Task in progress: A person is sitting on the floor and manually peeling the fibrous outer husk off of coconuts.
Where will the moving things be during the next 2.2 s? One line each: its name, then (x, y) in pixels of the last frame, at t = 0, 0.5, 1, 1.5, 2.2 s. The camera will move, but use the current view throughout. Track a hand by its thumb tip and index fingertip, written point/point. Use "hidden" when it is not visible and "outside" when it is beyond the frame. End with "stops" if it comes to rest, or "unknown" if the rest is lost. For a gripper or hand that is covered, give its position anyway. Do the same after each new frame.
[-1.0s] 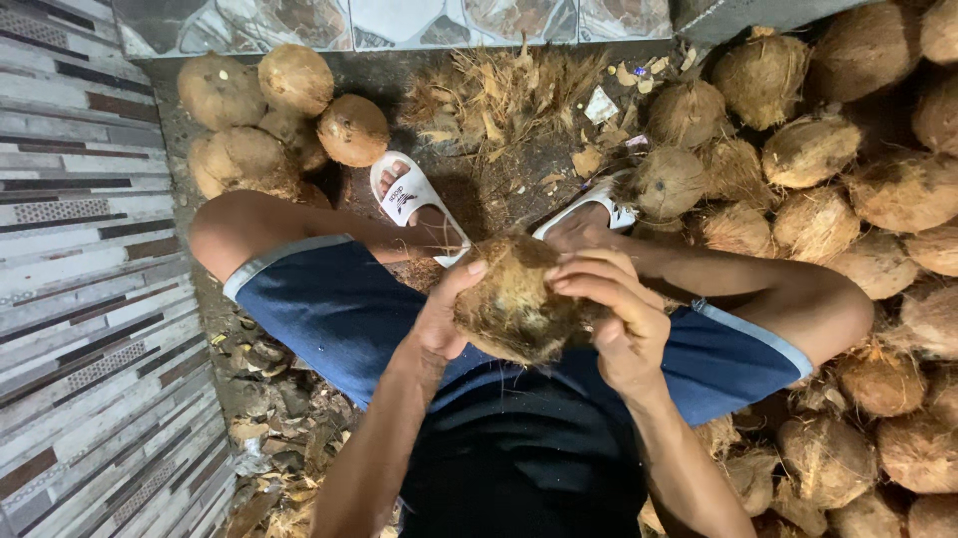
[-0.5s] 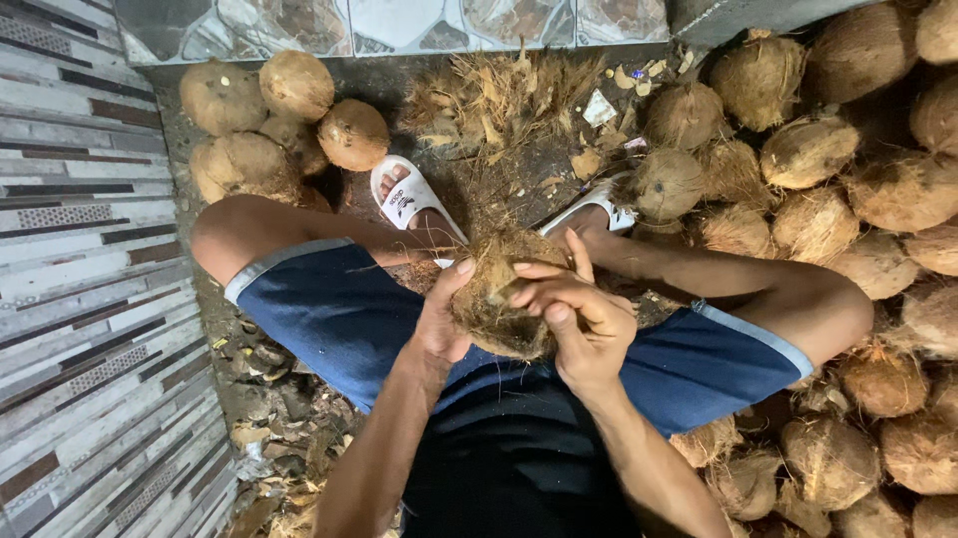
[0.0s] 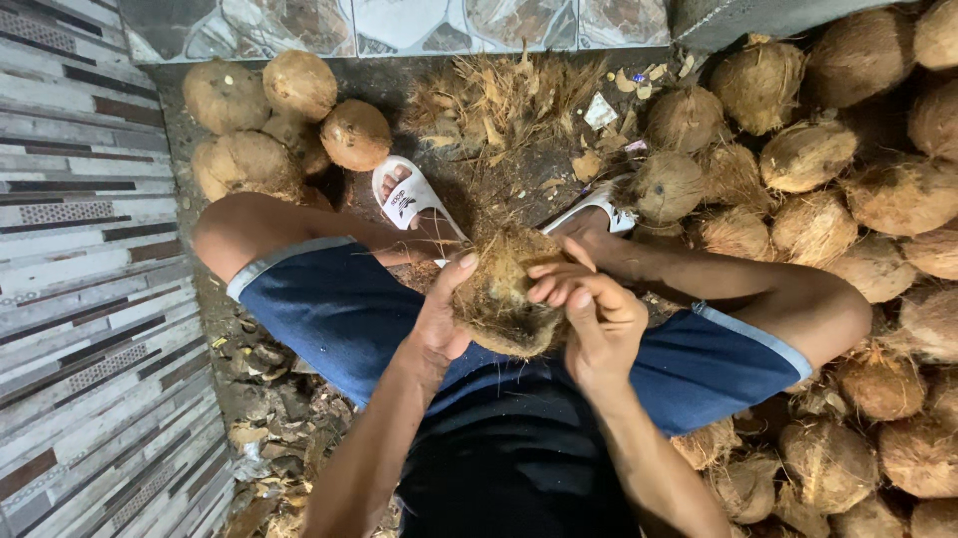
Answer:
left hand: (485, 269)/(503, 254) (478, 271)/(510, 251) (489, 261)/(489, 241) (491, 263)/(505, 250) (486, 269)/(504, 259)
right hand: (579, 301)/(552, 314) (563, 310)/(535, 324) (587, 289)/(560, 321) (604, 300)/(565, 325) (610, 301)/(571, 340)

